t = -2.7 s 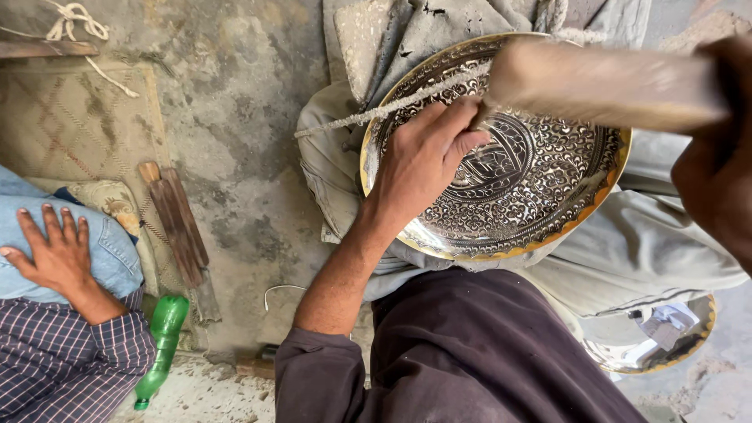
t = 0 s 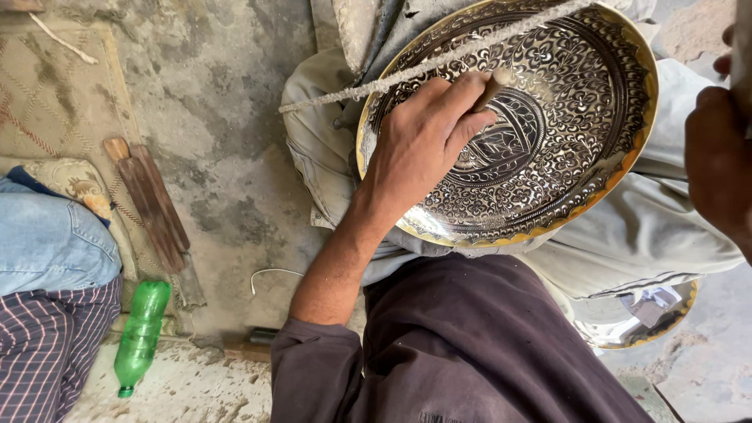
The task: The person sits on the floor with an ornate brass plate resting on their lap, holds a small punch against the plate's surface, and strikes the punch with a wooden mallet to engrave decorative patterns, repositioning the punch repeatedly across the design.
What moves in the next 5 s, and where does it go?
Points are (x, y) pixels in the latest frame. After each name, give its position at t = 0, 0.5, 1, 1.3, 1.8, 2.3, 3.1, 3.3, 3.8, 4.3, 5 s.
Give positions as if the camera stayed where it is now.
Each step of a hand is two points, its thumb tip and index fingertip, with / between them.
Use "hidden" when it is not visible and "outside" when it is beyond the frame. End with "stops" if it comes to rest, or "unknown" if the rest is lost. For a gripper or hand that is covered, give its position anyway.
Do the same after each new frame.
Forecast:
wooden mallet: hidden hidden (749, 46) (747, 32) (615, 95) (674, 213) (656, 220) (646, 192) outside (522, 99) (565, 63)
small metal punch: (493, 87) (497, 85) (488, 88) (491, 87) (483, 96) (547, 118) (545, 145) (546, 134) (504, 91) (491, 94) (471, 98)
left hand: (494, 117)/(486, 80) (493, 117)/(491, 83) (491, 117)/(480, 79) (490, 116)/(485, 82) (489, 119)/(480, 93) (525, 125)/(557, 108) (531, 129)/(549, 137) (527, 117)/(548, 121) (499, 116)/(506, 90) (460, 120)/(444, 113) (488, 117)/(473, 102)

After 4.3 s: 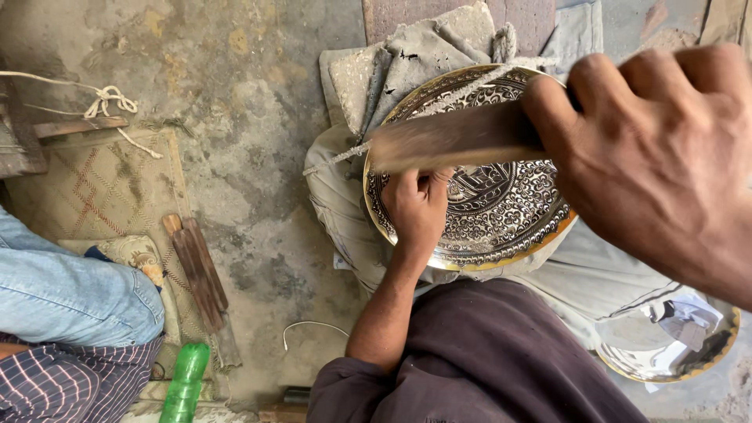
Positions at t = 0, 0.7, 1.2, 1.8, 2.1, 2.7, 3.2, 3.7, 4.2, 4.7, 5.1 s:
wooden mallet: (482, 134) (517, 105) (534, 80) (558, 112) (577, 185) (660, 168) (554, 134) (546, 141) (637, 86) (519, 132) (566, 173)
small metal punch: (471, 137) (453, 142) (439, 141) (494, 137) (526, 155) (526, 152) (500, 143) (315, 226) (332, 241) (348, 234) (360, 228)
left hand: (449, 160)/(436, 156) (470, 154)/(456, 144) (466, 145)/(449, 151) (491, 158)/(495, 135) (502, 155)/(533, 155) (498, 156)/(519, 147) (495, 148)/(506, 130) (342, 226)/(331, 223) (357, 243)/(346, 239) (371, 238)/(360, 232) (381, 234)/(369, 227)
right hand: (552, 121)/(570, 104) (595, 127)/(599, 89) (586, 139)/(629, 106) (595, 173)/(632, 137) (569, 232)/(619, 223) (568, 223)/(618, 212) (580, 199)/(618, 171) (454, 176)/(471, 140) (557, 109)/(568, 97) (452, 157)/(462, 115) (483, 220)/(493, 188)

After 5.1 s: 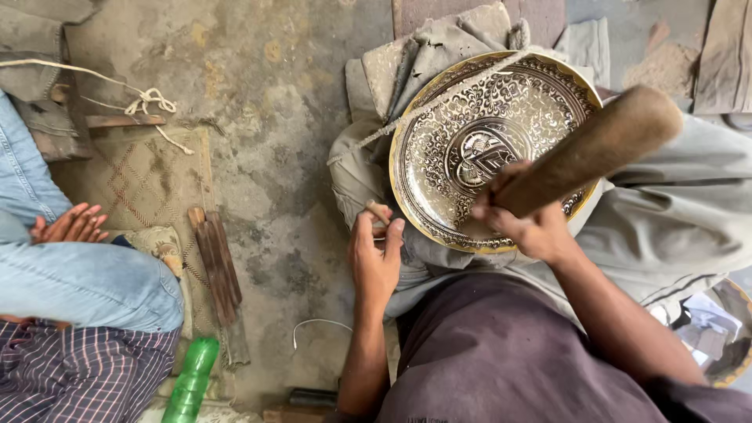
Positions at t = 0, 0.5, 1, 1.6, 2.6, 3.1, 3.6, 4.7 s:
wooden mallet: (576, 159) (738, 262) (735, 214) (725, 234) (442, 82) (538, 48) (513, 66) (540, 82)
small metal punch: (378, 214) (375, 162) (368, 121) (339, 198) (327, 180) (322, 171) (319, 206) (471, 141)
thick grey rope: (430, 103) (430, 103) (431, 82) (407, 105) (431, 120) (444, 129) (444, 130) (431, 136)
left hand: (399, 220)/(387, 214) (392, 175)/(379, 161) (380, 134)/(374, 100) (352, 199)/(341, 193) (392, 121)/(389, 117) (334, 174)/(326, 173) (345, 199)/(335, 194) (487, 144)/(478, 133)
right hand: (497, 205)/(507, 174) (685, 261)/(694, 262) (661, 233)/(666, 240) (673, 240)/(673, 242) (512, 93)/(499, 33) (570, 91)/(577, 30) (554, 96)/(562, 42) (641, 65)/(597, 10)

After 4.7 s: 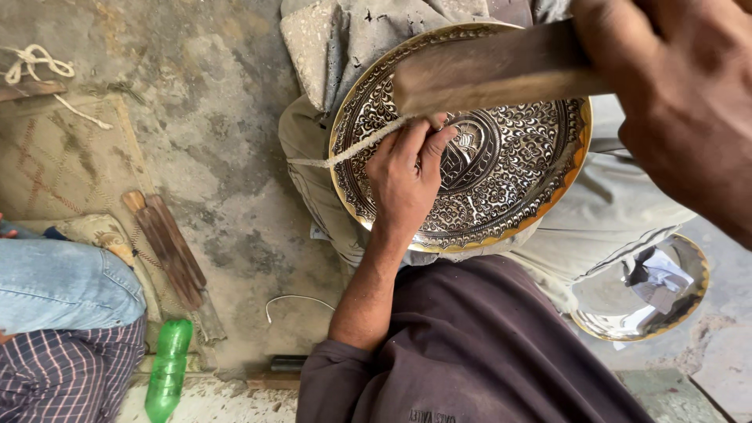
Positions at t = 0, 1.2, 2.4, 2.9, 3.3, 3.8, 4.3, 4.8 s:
wooden mallet: (511, 71) (521, 71) (540, 72) (547, 69) (553, 87) (573, 79) (496, 98) (503, 79)
small metal punch: (432, 126) (437, 124) (439, 125) (440, 123) (440, 129) (413, 131) (420, 129) (426, 127)
left hand: (451, 130)/(440, 116) (449, 133)/(441, 118) (451, 133)/(441, 120) (452, 136)/(444, 123) (450, 137)/(444, 119) (440, 143)/(429, 137) (439, 140)/(430, 127) (444, 141)/(435, 128)
right hand: (639, 51)/outside (634, 66)/(589, 5) (652, 62)/(622, 5) (664, 89)/(609, 37) (658, 105)/(631, 43) (692, 109)/(668, 30) (594, 90)/(561, 40) (637, 99)/(588, 57)

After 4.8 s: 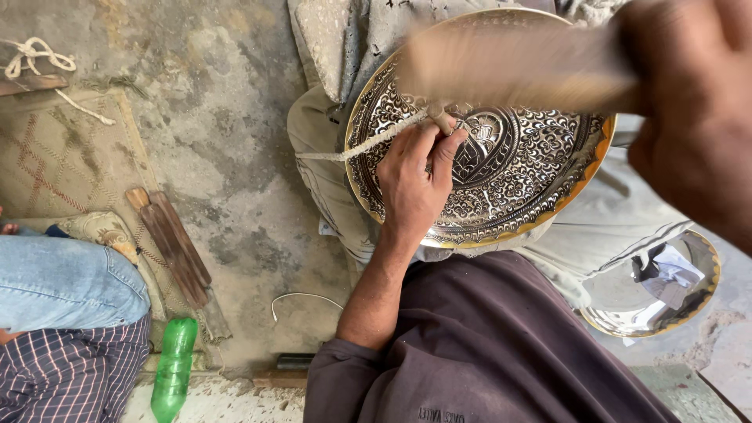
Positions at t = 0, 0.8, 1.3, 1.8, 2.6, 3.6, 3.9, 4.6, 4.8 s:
wooden mallet: (529, 68) (546, 86) (554, 79) (548, 99) (555, 103) (686, 110) (663, 90) (609, 73) (702, 69)
small metal punch: (443, 120) (450, 129) (448, 135) (449, 137) (451, 140) (459, 130) (485, 126) stops
left hand: (462, 134)/(453, 121) (462, 135)/(451, 130) (461, 138)/(454, 126) (460, 142)/(454, 126) (459, 144)/(452, 123) (474, 148)/(469, 119) (490, 146)/(488, 110) (487, 141)/(484, 114) (484, 142)/(483, 113)
right hand: (672, 88)/(623, 43) (660, 89)/(629, 21) (672, 106)/(638, 39) (675, 120)/(645, 60) (650, 110)/(638, 51) (687, 148)/(686, 102) (677, 137)/(685, 91) (696, 107)/(651, 58) (675, 105)/(653, 53)

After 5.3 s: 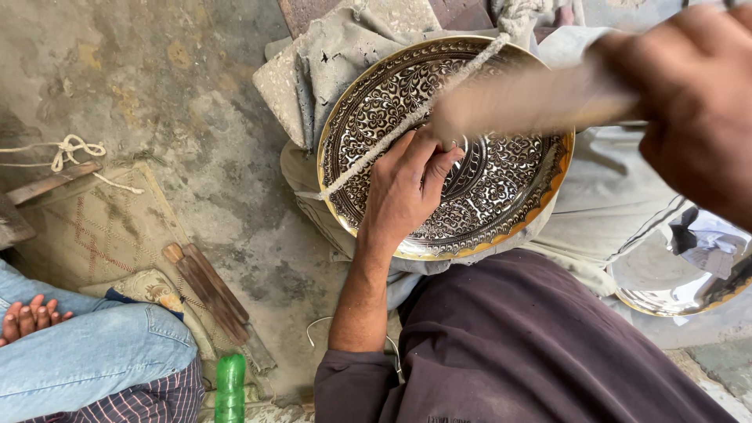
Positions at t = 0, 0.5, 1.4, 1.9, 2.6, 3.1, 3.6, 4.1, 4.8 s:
wooden mallet: (546, 100) (575, 73) (578, 110) (536, 71) (525, 110) (535, 77) (531, 104) (543, 108) (505, 96)
small metal punch: (448, 141) (446, 135) (440, 138) (433, 136) (433, 133) (433, 131) hidden hidden hidden
left hand: (458, 153)/(449, 132) (454, 148)/(450, 128) (451, 145)/(447, 124) (449, 148)/(437, 127) (444, 148)/(436, 132) (446, 146)/(436, 135) (446, 142)/(433, 129) stops
right hand: (639, 92)/(605, 27) (634, 115)/(628, 49) (661, 116)/(630, 74) (636, 107)/(589, 58) (632, 113)/(584, 67) (644, 103)/(590, 50) (643, 104)/(585, 43) (654, 99)/(596, 51) (627, 83)/(572, 37)

